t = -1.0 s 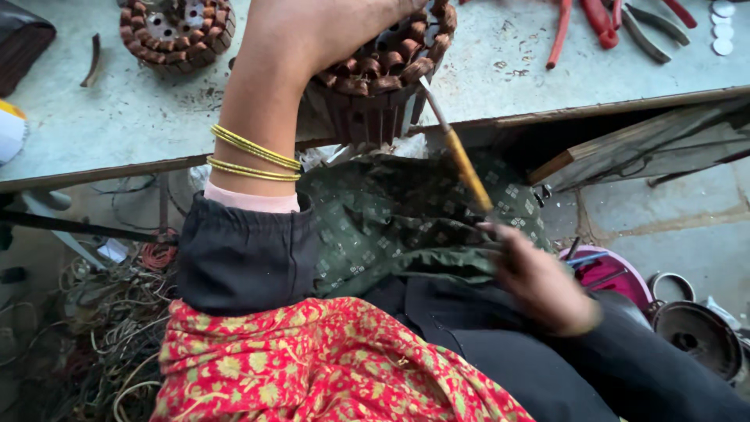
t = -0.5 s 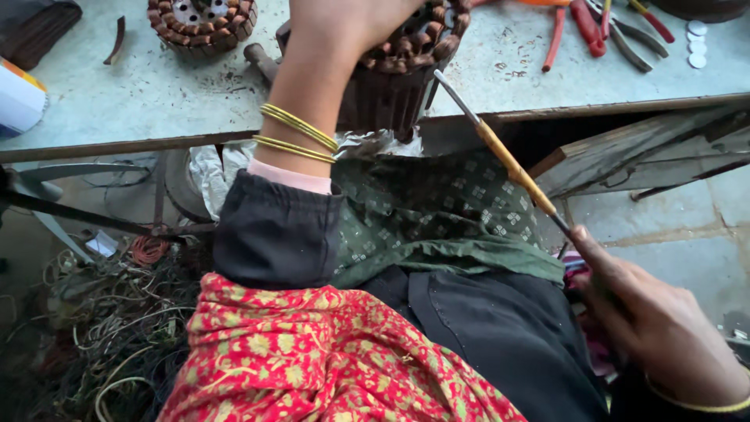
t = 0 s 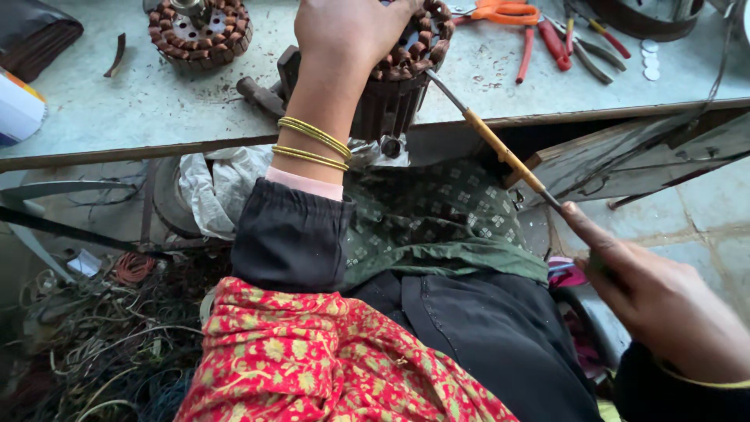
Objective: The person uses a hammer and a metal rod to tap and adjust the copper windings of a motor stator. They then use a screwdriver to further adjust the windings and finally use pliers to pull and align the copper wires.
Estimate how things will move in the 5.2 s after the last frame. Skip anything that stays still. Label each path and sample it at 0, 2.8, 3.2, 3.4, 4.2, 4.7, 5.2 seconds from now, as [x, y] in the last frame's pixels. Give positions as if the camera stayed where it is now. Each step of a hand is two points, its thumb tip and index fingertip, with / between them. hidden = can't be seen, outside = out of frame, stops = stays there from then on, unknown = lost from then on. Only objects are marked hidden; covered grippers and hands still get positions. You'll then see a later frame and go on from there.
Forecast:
long screwdriver with green handle and yellow-sleeved shaft: [530, 179] [384, 155] [402, 171] [470, 187] [488, 175] [495, 170] [403, 150]
motor stator with copper windings: [398, 41] [384, 33] [375, 30] [379, 23] [384, 19] [388, 21] [387, 9]
left hand: outside outside outside outside [418, 7]/outside [415, 2]/outside outside
right hand: [581, 275]/[575, 203] [366, 209]/[364, 179] [387, 231]/[389, 198] [455, 257]/[461, 217] [534, 263]/[527, 198] [534, 265]/[530, 187] [386, 197]/[398, 167]

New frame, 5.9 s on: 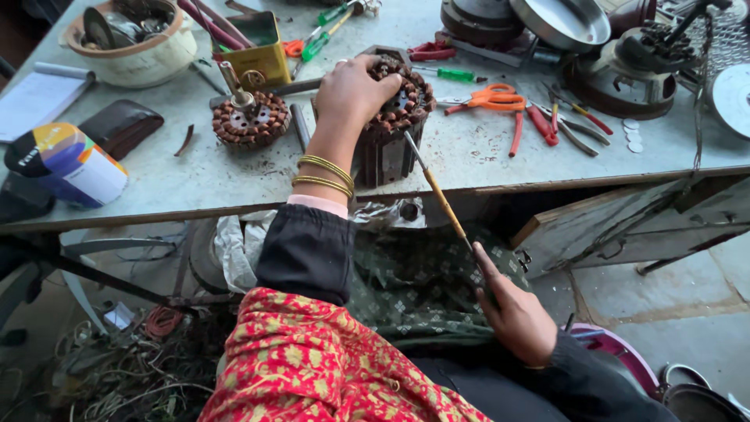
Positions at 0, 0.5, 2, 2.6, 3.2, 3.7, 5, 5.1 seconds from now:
long screwdriver with green handle and yellow-sleeved shaft: [455, 220] [476, 217] [469, 226] [492, 153] stops
grey metal long-nose pliers: [570, 128] [570, 128] [570, 128] [602, 112] [641, 93] [452, 192] [441, 176] [465, 221]
motor stator with copper windings: [387, 98] [387, 101] [388, 105] [383, 107] [376, 102] [373, 107] [383, 113] [384, 113]
left hand: [398, 80]/[375, 60] [399, 80]/[375, 62] [401, 85]/[383, 65] [396, 86]/[377, 68] [389, 87]/[372, 63] [391, 93]/[373, 66] unknown
right hand: [478, 296]/[483, 242] [511, 292]/[504, 228] [492, 280]/[495, 253] [549, 139]/[548, 127] [647, 115]/[650, 106] [454, 204]/[435, 199] [486, 160]/[447, 213] [465, 193]/[454, 235]

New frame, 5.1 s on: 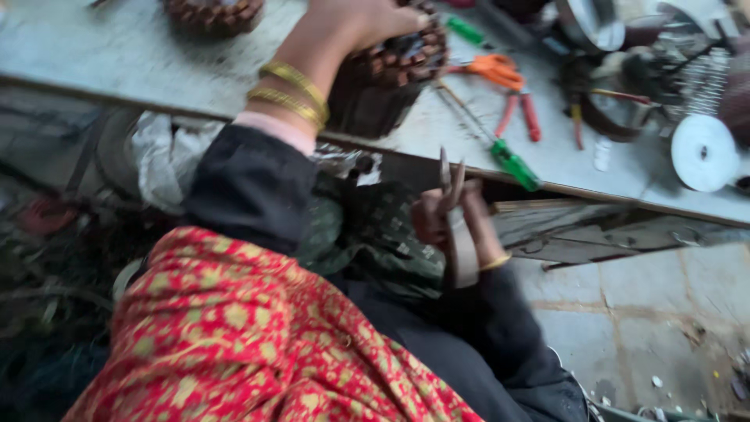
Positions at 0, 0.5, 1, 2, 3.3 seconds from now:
grey metal long-nose pliers: [455, 209] [345, 188] [569, 223] [627, 177] [458, 144]
dark metal hammer: hidden hidden [610, 200] [580, 127] [580, 127]
motor stator with copper windings: [393, 49] [408, 48] [402, 47] stops
left hand: [424, 23]/[397, 24] [434, 30]/outside [430, 33]/outside [419, 31]/outside [424, 34]/outside
right hand: [463, 176]/[435, 218] [355, 212]/[359, 190] [606, 198]/[608, 190] [628, 191]/[653, 162] [480, 180]/[454, 142]

